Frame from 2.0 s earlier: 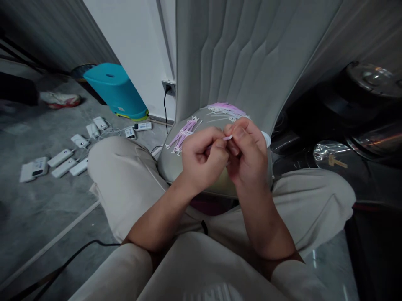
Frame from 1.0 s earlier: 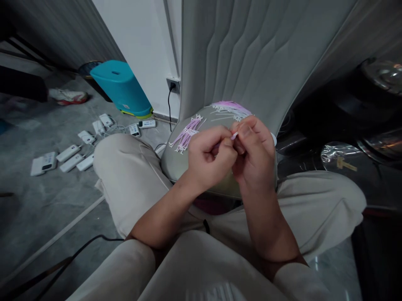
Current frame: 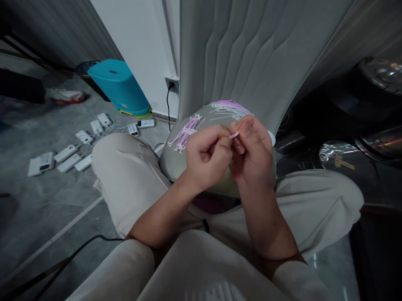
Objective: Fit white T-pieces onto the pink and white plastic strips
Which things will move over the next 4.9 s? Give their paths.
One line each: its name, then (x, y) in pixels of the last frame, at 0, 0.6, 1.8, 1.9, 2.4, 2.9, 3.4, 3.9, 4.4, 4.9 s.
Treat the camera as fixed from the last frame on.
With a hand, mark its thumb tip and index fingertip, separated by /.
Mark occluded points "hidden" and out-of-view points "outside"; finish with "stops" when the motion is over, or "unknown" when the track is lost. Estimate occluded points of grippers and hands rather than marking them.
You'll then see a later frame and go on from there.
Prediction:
white strip with T-piece: (237, 134) (238, 134) (237, 134) (237, 135) (236, 134) (237, 132) (236, 135) (242, 130) (261, 122) (269, 128)
left hand: (232, 135)/(235, 156) (233, 135)/(234, 157) (237, 132)/(235, 156) (235, 132)/(236, 155) (232, 132)/(234, 156) (234, 132)/(235, 154) (233, 132)/(237, 154) (231, 127)/(232, 153) (218, 133)/(218, 137) (217, 110)/(218, 107)
right hand: (240, 114)/(237, 137) (242, 114)/(237, 140) (241, 117)/(239, 140) (242, 115)/(237, 138) (240, 118)/(236, 136) (240, 115)/(235, 136) (240, 116)/(238, 140) (247, 111)/(240, 133) (262, 111)/(264, 122) (269, 120)/(268, 128)

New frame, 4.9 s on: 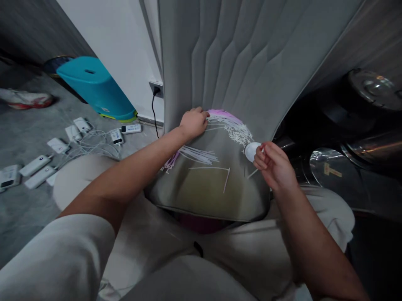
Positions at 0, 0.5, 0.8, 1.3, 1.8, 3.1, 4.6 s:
white strip with T-piece: (262, 150) (268, 149) (269, 150) (270, 151) (275, 160) (239, 181) (234, 186)
pink plastic strip: hidden hidden hidden (230, 133) hidden (229, 177) (228, 183)
left hand: (206, 121)/(207, 117) (218, 115)/(218, 115) (222, 112)/(219, 112) (243, 135)/(240, 137) (237, 149)/(240, 155) (226, 174)/(224, 197) (233, 189)/(228, 196)
right hand: (262, 144)/(261, 149) (268, 143)/(265, 149) (269, 143)/(266, 148) (269, 145)/(266, 150) (284, 151)/(274, 156) (247, 162)/(244, 178) (239, 176)/(234, 179)

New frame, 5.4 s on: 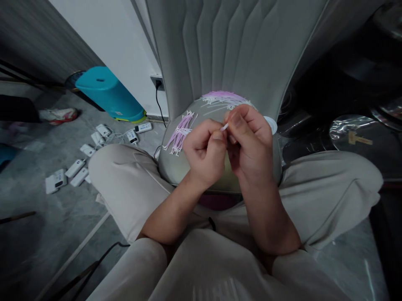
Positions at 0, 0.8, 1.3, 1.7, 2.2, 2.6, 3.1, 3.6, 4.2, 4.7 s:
left hand: (226, 126)/(226, 149) (228, 126)/(228, 147) (227, 126)/(229, 146) (226, 126)/(226, 146) (231, 127)/(225, 147) (229, 126)/(226, 149) (226, 125)/(231, 149) (230, 125)/(225, 149) (230, 123)/(223, 149) (237, 122)/(226, 149)
right hand: (226, 105)/(229, 124) (227, 104)/(228, 122) (227, 105)/(229, 123) (225, 107)/(229, 121) (225, 108)/(229, 121) (228, 109)/(231, 124) (231, 113)/(232, 127) stops

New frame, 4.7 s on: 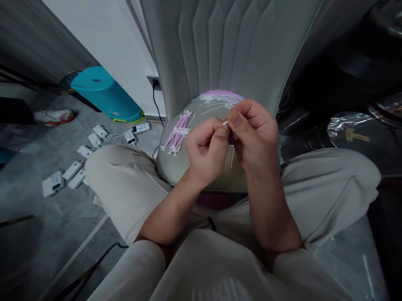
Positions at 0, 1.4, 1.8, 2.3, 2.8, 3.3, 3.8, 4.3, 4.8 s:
white strip with T-piece: (225, 123) (216, 147) (219, 170) (205, 151) (225, 128) (207, 135) (211, 138) (201, 150) (206, 152)
pink plastic strip: hidden hidden hidden (171, 147) (180, 123) (180, 117) (182, 123) (179, 124) (189, 129)
left hand: (234, 119)/(223, 148) (201, 127)/(197, 134) (208, 149)/(207, 144) (191, 133)/(198, 133) (178, 117)/(183, 112) (155, 118)/(161, 124) (164, 124)/(163, 131) (169, 122)/(167, 126) (202, 148)/(216, 134)
right hand: (228, 108)/(230, 119) (220, 119)/(211, 134) (210, 127)/(208, 160) (199, 136)/(208, 158) (218, 104)/(218, 124) (199, 113)/(204, 128) (204, 111)/(207, 126) (187, 127)/(193, 143) (200, 141)/(208, 152)

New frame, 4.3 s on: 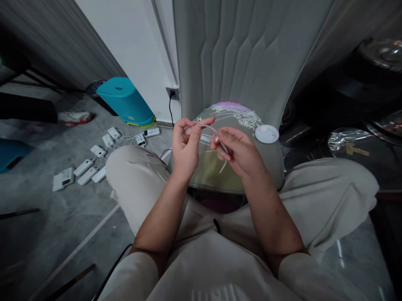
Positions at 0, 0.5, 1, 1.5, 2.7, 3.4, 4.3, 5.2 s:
white strip with T-piece: (222, 145) (226, 148) (246, 145) (267, 140) (237, 133) (238, 136) (239, 136) (236, 133)
pink plastic strip: (203, 125) (213, 129) (227, 133) (245, 140) (230, 134) (233, 136) stops
left hand: (198, 123)/(192, 127) (219, 146)/(232, 136) (229, 142)/(238, 141) (240, 141)/(247, 154) (230, 130)/(230, 144) (235, 132)/(233, 147) (235, 133)/(239, 149) (235, 131)/(233, 149)
right hand: (215, 127)/(215, 141) (222, 138)/(227, 148) (243, 131)/(243, 142) (269, 117)/(264, 131) (239, 122)/(239, 128) (241, 127)/(241, 128) (241, 124)/(239, 131) (235, 128)/(241, 131)

